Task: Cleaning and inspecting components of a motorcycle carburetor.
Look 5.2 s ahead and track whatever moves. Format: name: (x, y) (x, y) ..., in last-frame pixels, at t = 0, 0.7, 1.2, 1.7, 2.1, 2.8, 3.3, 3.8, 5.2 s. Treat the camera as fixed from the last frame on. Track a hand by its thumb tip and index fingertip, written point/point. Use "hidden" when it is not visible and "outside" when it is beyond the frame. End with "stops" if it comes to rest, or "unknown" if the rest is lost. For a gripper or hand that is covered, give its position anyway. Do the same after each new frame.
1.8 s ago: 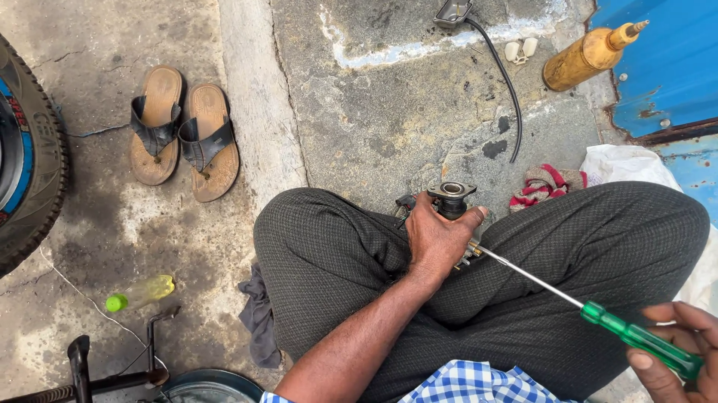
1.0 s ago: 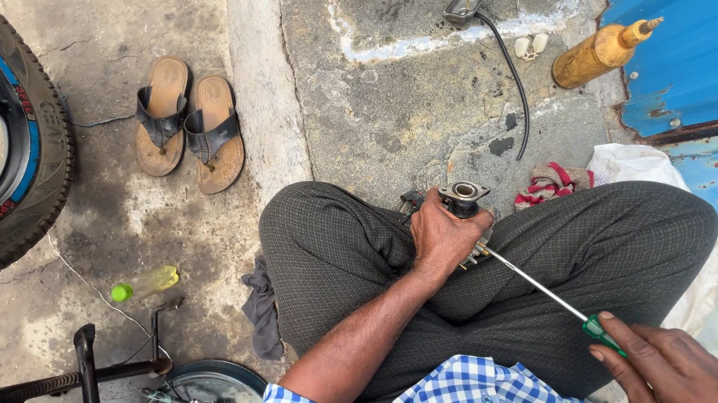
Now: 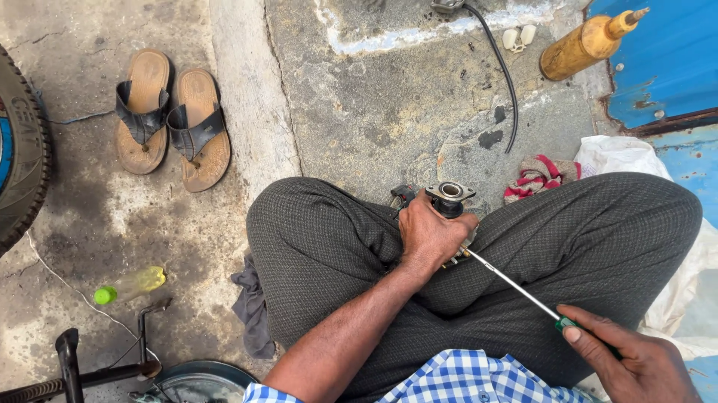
metal carburetor body with black intake: (451, 214) (450, 209) (453, 210) (452, 213) (452, 216) (450, 217) (377, 122) (378, 106) (381, 84)
green-handled screwdriver: (550, 312) (557, 310) (560, 313) (550, 320) (547, 325) (557, 293) (442, 110) (463, 131) (463, 131)
red and grey striped cloth: (541, 177) (541, 177) (541, 177) (541, 177) (541, 177) (541, 177) (541, 177) (541, 177) (551, 190)
left hand: (467, 218)/(446, 208) (465, 213)/(445, 205) (468, 215)/(446, 204) (467, 217)/(442, 208) (466, 217)/(440, 207) (456, 200)/(436, 192) (365, 108)/(355, 107) (382, 93)/(365, 92) (546, 184)/(546, 170)
right hand: (573, 339)/(570, 324) (585, 349)/(582, 323) (585, 353)/(579, 326) (572, 359)/(565, 324) (562, 352)/(563, 333) (584, 320)/(580, 299) (465, 139)/(462, 118) unknown

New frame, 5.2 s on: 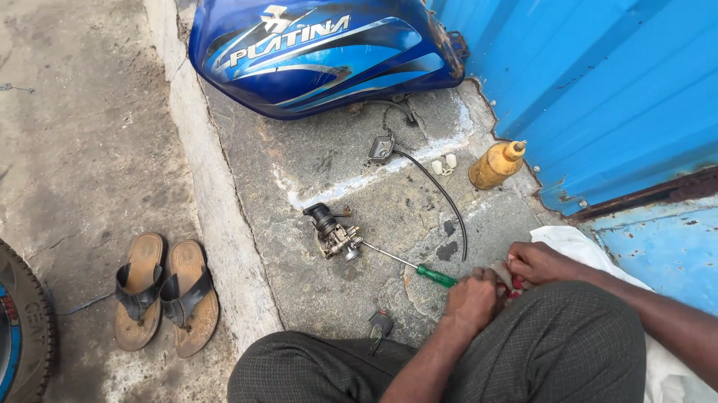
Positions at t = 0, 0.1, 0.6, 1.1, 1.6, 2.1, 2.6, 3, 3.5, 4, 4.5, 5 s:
red and grey striped cloth: (507, 280) (513, 273) (485, 267) (468, 290) (435, 293) (418, 281) (401, 269) (432, 309) (417, 306) stops
white plastic carburetor float: (444, 165) (444, 165) (444, 165) (444, 165) (444, 165) (444, 165) (444, 165) (444, 165) (444, 165) (433, 147) (432, 149) (397, 244)
left hand: (489, 292)/(486, 276) (494, 283)/(491, 282) (513, 267)/(509, 250) (481, 286)/(482, 276) (448, 306)/(445, 300) unknown
right hand: (511, 267)/(518, 268) (518, 248)/(521, 253) (513, 264)/(515, 260) (508, 278)/(500, 274) (448, 278)/(451, 274) unknown

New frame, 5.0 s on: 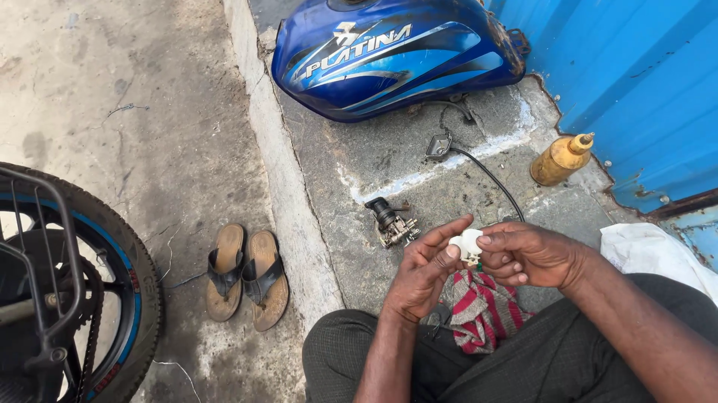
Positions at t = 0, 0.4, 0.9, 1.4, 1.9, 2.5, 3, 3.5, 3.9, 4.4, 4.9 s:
red and grey striped cloth: (486, 311) (486, 311) (476, 312) (479, 305) (477, 298) (487, 291) (497, 298) (496, 284) (498, 303) (519, 331) (517, 312)
white plastic carburetor float: (467, 245) (451, 275) (444, 276) (448, 306) (465, 326) (482, 320) (491, 323) (504, 332) (494, 334) (510, 321) (516, 327)
left hand: (458, 249)/(467, 223) (447, 274)/(453, 268) (440, 286)/(445, 278) (466, 305)/(452, 292) (488, 326)/(481, 293) (497, 324)/(488, 302) (513, 333)/(505, 304) (525, 342)/(512, 316) (525, 348)/(511, 315) (521, 339)/(510, 297) (517, 337)/(517, 301)
right hand: (484, 240)/(479, 253) (491, 246)/(468, 267) (493, 307)/(497, 304) (506, 316)/(504, 301) (485, 297)/(495, 294) (489, 295)/(488, 290) (516, 320)/(499, 294) (512, 318)/(503, 298) (509, 316)/(517, 309) (539, 334)/(520, 307) (528, 310)/(521, 292)

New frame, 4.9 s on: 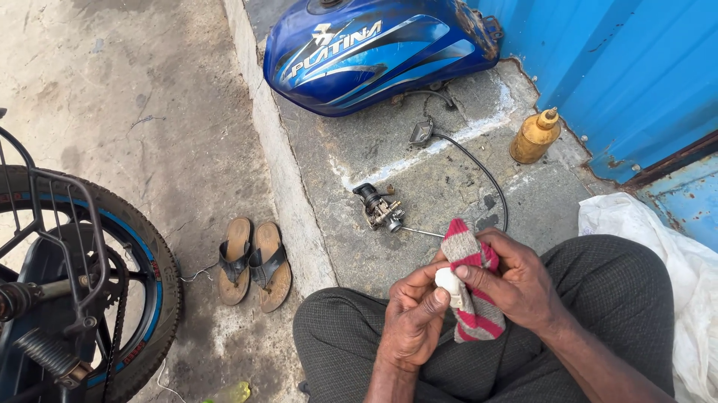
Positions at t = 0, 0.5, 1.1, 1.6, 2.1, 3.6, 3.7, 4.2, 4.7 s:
red and grey striped cloth: (472, 282) (471, 281) (475, 280) (472, 286) (477, 271) (469, 257) (473, 262) (468, 259) (476, 266)
white plastic carburetor float: (450, 287) (449, 289) (449, 289) (454, 290) (453, 263) (441, 242) (442, 243) (437, 239) (440, 247)
left hand: (444, 292)/(454, 265) (439, 293)/(451, 270) (430, 285)/(452, 264) (425, 266)/(450, 271) (442, 269)/(452, 265) (431, 252)/(441, 244) (433, 253)/(441, 245) (435, 251)/(443, 243) (434, 256)/(437, 248)
right hand: (463, 273)/(461, 259) (460, 267)/(464, 253) (464, 267)/(472, 254) (463, 283)/(459, 258) (470, 261)/(473, 239) (460, 257)/(468, 238) (465, 251)/(470, 240) (462, 256)/(468, 239) (475, 240)/(478, 239)

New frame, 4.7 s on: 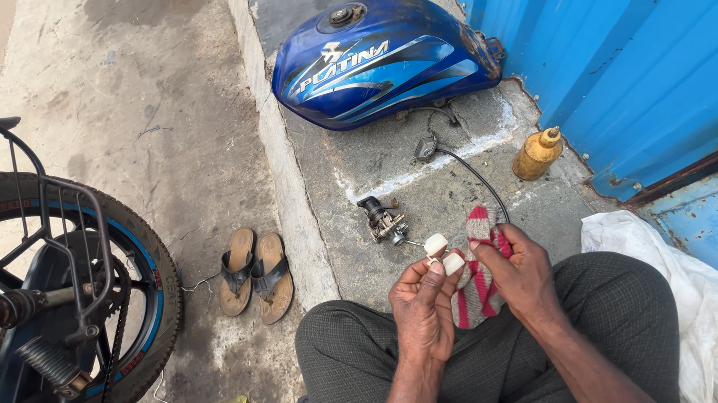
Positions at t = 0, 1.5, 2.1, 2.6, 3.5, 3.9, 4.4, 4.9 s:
red and grey striped cloth: (478, 274) (461, 303) (474, 295) (468, 303) (470, 307) (481, 301) (472, 300) (472, 300)
white plastic carburetor float: (443, 254) (441, 269) (445, 271) (446, 268) (444, 281) (450, 287) (438, 285) (442, 286)
left hand: (437, 263)/(440, 255) (431, 265)/(445, 253) (444, 270)/(452, 254) (445, 270)/(452, 253) (449, 285)/(448, 254) (451, 286)/(447, 257) (452, 279)/(454, 262) (449, 280)/(447, 264)
right hand: (477, 248)/(480, 247) (471, 309)/(453, 287) (462, 292)/(462, 274) (466, 301)/(464, 284) (466, 308)/(469, 285) (480, 304)/(478, 286) (481, 312)/(473, 288) (479, 308)/(467, 293)

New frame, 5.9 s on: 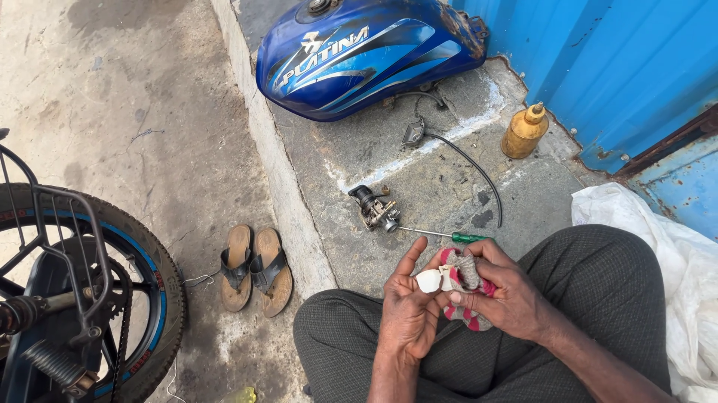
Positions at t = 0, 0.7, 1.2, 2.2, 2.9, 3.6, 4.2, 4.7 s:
red and grey striped cloth: (466, 289) (464, 274) (471, 280) (462, 290) (478, 291) (478, 294) (471, 281) (442, 278)
white plastic carburetor float: (434, 279) (431, 268) (434, 268) (426, 259) (440, 263) (441, 262) (433, 253) (372, 273)
left hand: (440, 283)/(426, 239) (444, 269)/(450, 253) (448, 273)/(459, 261) (445, 278)/(453, 264) (457, 280)/(467, 273) (456, 281)/(468, 276) (434, 262)/(447, 247) (385, 281)/(385, 273)
right hand: (454, 298)/(453, 279) (465, 288)/(469, 270) (461, 291)/(464, 272) (470, 302)/(461, 280) (489, 284)/(476, 269) (485, 302)/(465, 275) (473, 305)/(468, 284) (476, 195)/(475, 192)

